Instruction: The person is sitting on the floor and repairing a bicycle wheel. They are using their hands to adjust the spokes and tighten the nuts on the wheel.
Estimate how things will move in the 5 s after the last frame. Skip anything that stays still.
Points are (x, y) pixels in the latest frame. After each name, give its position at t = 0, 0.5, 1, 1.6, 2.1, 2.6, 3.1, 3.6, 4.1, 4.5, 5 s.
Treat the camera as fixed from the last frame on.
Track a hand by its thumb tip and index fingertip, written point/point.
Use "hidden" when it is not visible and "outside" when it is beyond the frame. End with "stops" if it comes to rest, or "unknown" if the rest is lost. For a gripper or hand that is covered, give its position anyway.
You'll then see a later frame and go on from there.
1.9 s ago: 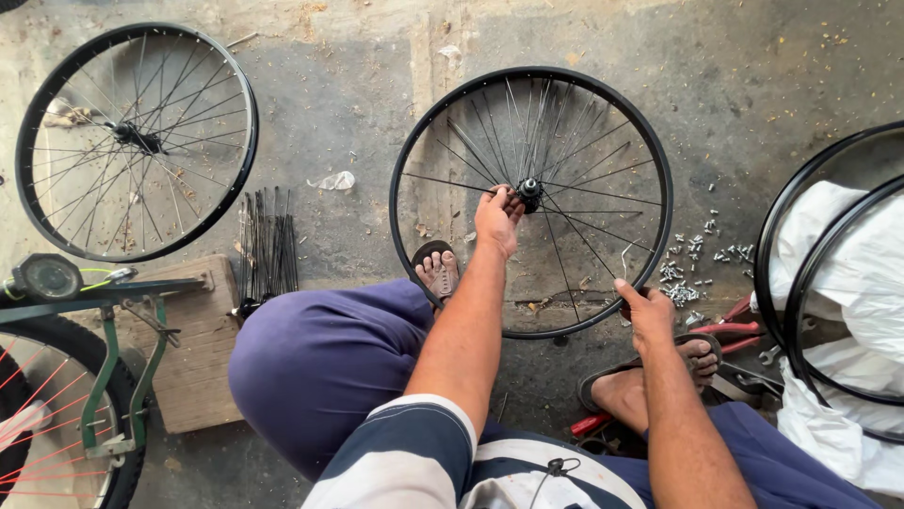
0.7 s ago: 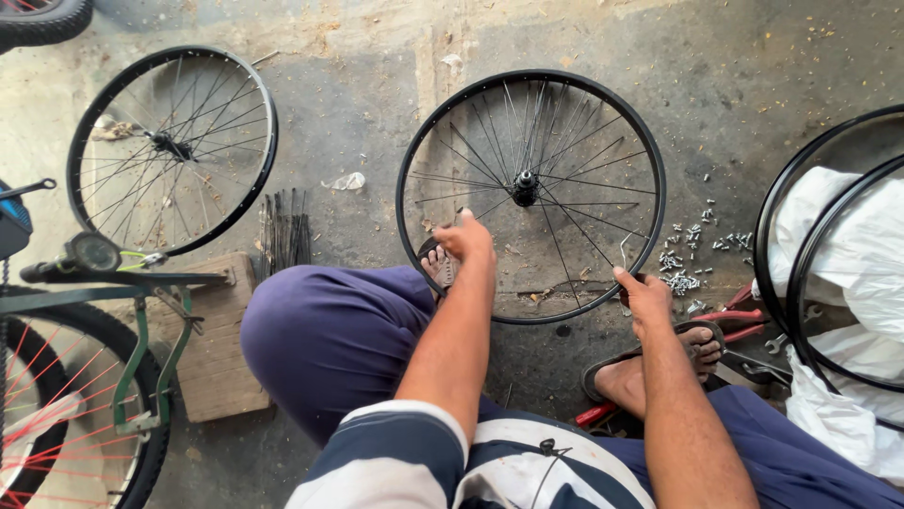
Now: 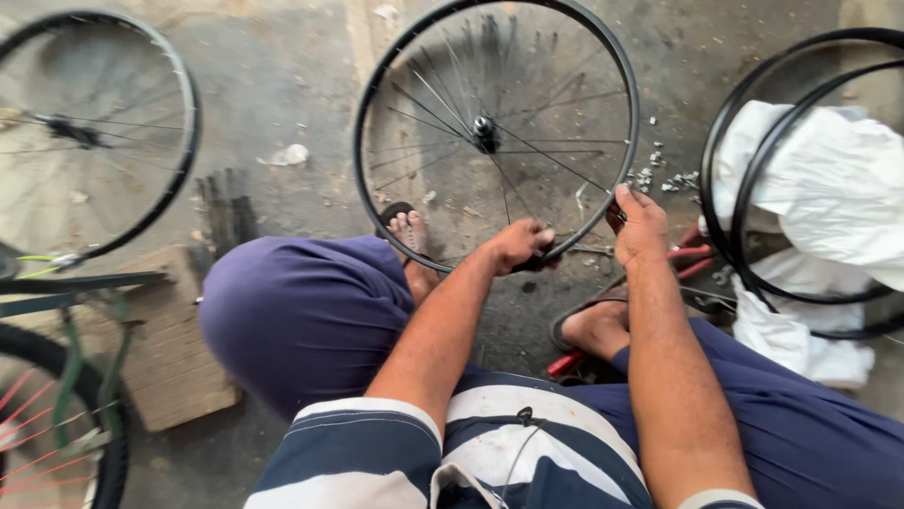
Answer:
black bicycle wheel with partly laced spokes: (492, 136) (518, 137) (523, 140) (523, 148) (522, 147) (518, 148) (520, 147) (511, 148) (505, 149) stops
left hand: (554, 233)/(554, 245) (616, 224)/(612, 231) (626, 225)/(624, 234) (623, 233)/(619, 239) (622, 232)/(620, 238) (614, 234)/(613, 241) (617, 235)/(614, 236) (609, 218)/(601, 228) (604, 217)/(601, 230) (599, 224)/(588, 236) (599, 228)/(589, 240)
right hand: (621, 194)/(619, 196) (671, 236)/(670, 237) (666, 236)/(663, 247) (650, 249)/(656, 251) (638, 253)/(639, 245) (627, 258)/(627, 250) (630, 259)/(637, 253) (607, 233)/(606, 222) (617, 231)/(615, 229) (615, 233)/(613, 232) (607, 242)/(607, 238)

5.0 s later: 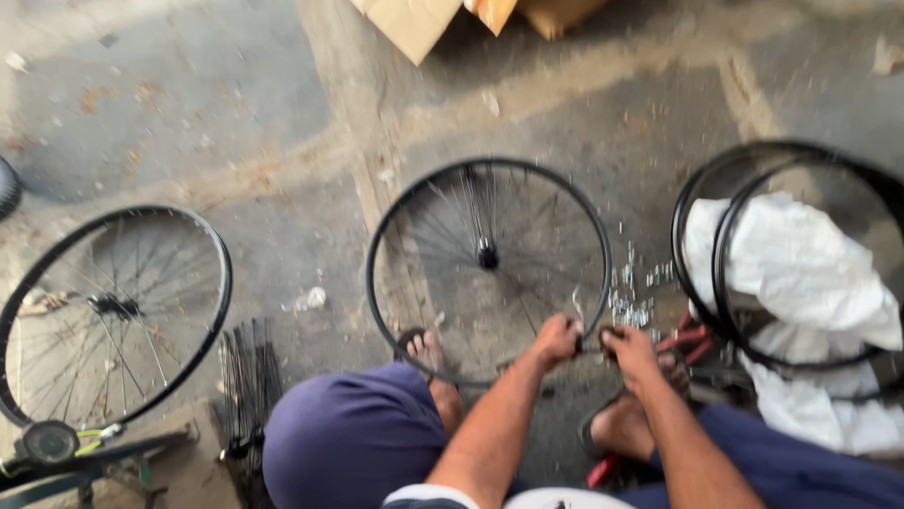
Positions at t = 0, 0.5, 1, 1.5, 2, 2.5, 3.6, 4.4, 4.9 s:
black bicycle wheel with partly laced spokes: (487, 263) (486, 263) (476, 262) (475, 262) (478, 261) (479, 260) (512, 248) stops
left hand: (588, 317)/(581, 329) (584, 329)/(579, 338) (570, 332)/(565, 344) (566, 331)/(558, 343) (573, 331)/(567, 342) (576, 329)/(571, 339) (613, 316)/(609, 319) (617, 313)/(612, 322) (622, 317)/(613, 308)
right hand: (599, 329)/(598, 325) (594, 333)/(588, 330) (579, 337)/(573, 334) (578, 341)/(573, 339) (581, 339)/(576, 337) (584, 337)/(579, 335) (643, 336)/(644, 328) (631, 339)/(632, 332) (623, 329)/(622, 326)

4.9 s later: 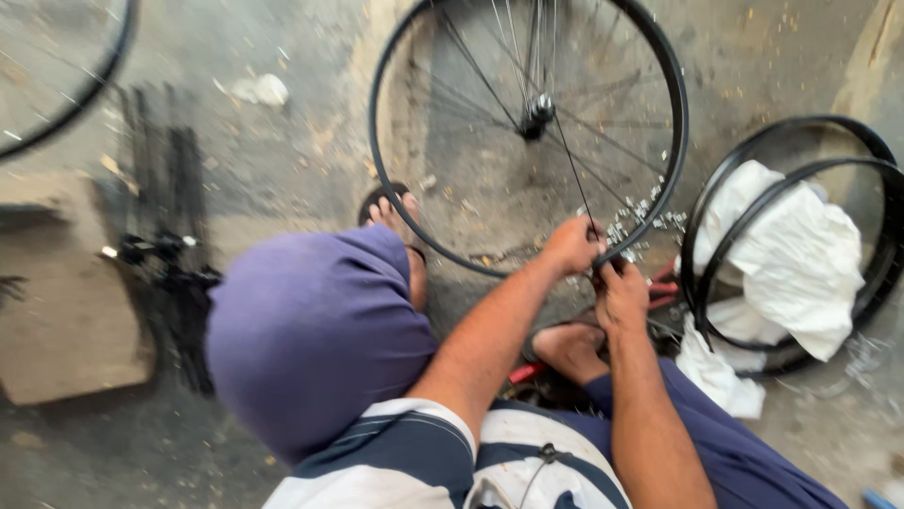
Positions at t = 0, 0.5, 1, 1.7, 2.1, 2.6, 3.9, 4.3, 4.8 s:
left hand: (607, 246)/(602, 232) (598, 241)/(586, 224) (581, 242)/(576, 226) (598, 245)/(594, 238) (608, 243)/(600, 237) (594, 247)/(597, 235) (604, 232)/(604, 223) (493, 131)/(494, 125) (520, 153)/(502, 143)
right hand: (601, 257)/(601, 253) (594, 255)/(595, 245) (591, 255)/(589, 252) (605, 250)/(603, 244) (614, 247)/(614, 242) (605, 249)/(600, 244) (609, 238)/(601, 234) (582, 238)/(577, 244) (583, 235)/(575, 245)

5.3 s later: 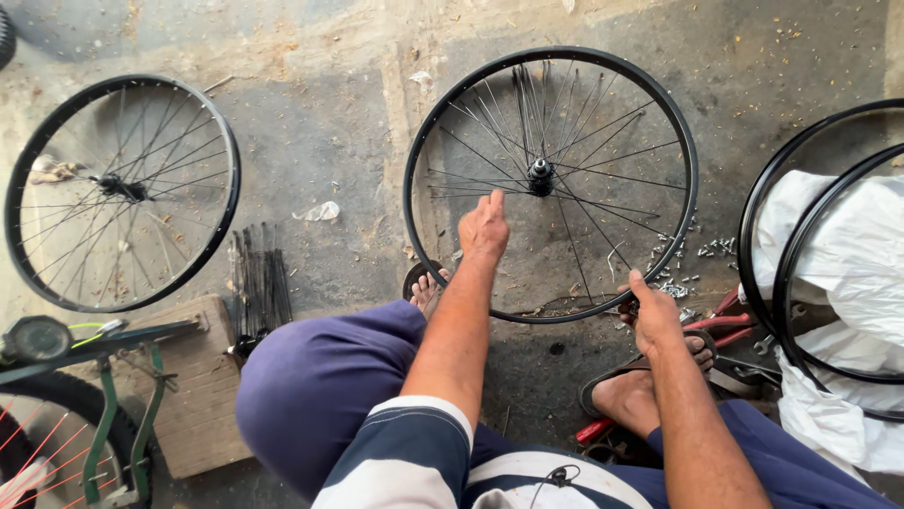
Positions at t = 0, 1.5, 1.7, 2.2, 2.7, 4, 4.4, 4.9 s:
black bicycle wheel with partly laced spokes: (545, 181) (530, 199) (532, 202) (546, 206) (558, 204) (549, 205) (550, 203) (543, 208)
left hand: (498, 210)/(499, 203) (583, 294)/(577, 299) (598, 302)/(599, 313) (651, 304)/(652, 309) (679, 299)/(674, 302) (635, 281)/(633, 279) (628, 268)/(619, 268) (437, 130)/(429, 129)
right hand: (637, 274)/(625, 290) (636, 275)/(633, 286) (658, 297)/(656, 292) (711, 325)/(709, 324) (699, 323)/(702, 313) (685, 315)/(674, 309) (671, 296)/(652, 292) (658, 296)/(636, 295)

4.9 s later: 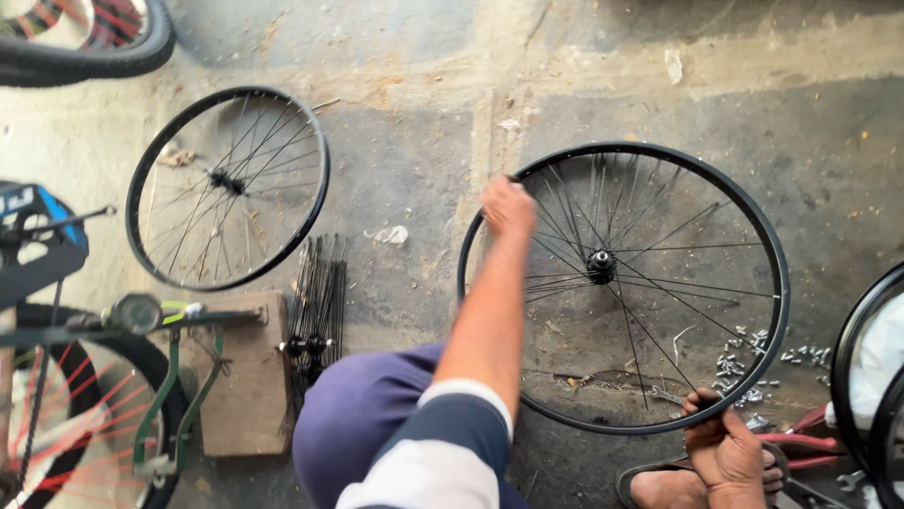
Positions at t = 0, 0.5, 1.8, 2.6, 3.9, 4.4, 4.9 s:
left hand: (519, 181)/(511, 179) (507, 185)/(512, 177) (526, 175)/(534, 166) (565, 150)/(569, 140) (709, 380)/(719, 379) stops
right hand: (728, 397)/(702, 389) (727, 421)/(703, 412) (735, 402)/(713, 393) (732, 417)/(715, 407) (721, 390)/(729, 382) stops

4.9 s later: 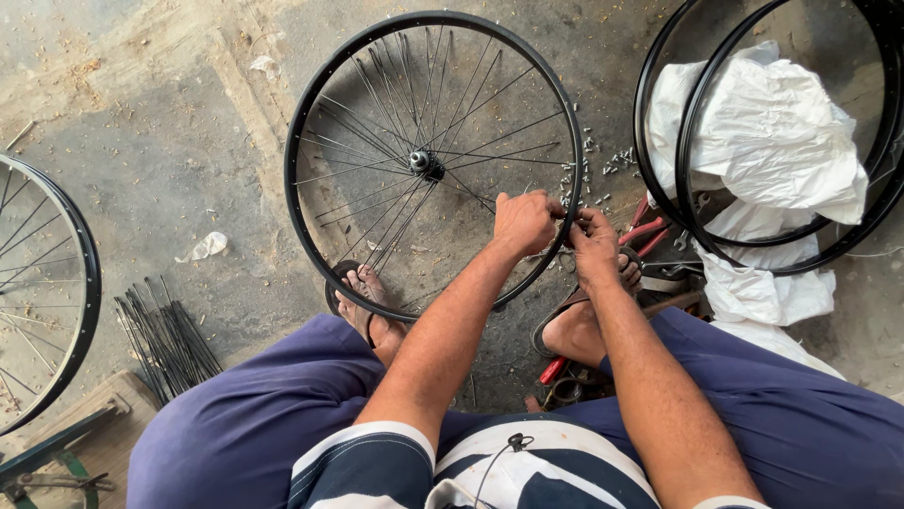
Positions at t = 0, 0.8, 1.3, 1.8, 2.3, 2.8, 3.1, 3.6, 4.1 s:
left hand: (552, 218)/(564, 216) (558, 208)/(555, 193) (555, 205)/(555, 191) (553, 209)/(554, 192) (553, 208)/(554, 191) (555, 214)/(553, 197) (555, 221)/(555, 207) (551, 228)/(549, 223) (512, 217)/(517, 221)
right hand: (570, 223)/(572, 212) (563, 214)/(566, 205) (558, 214)/(559, 202) (557, 217)/(558, 205) (556, 217)/(560, 208) (560, 233)/(560, 218) (568, 240)/(565, 228) (571, 248)/(566, 235) (562, 228)/(559, 224)

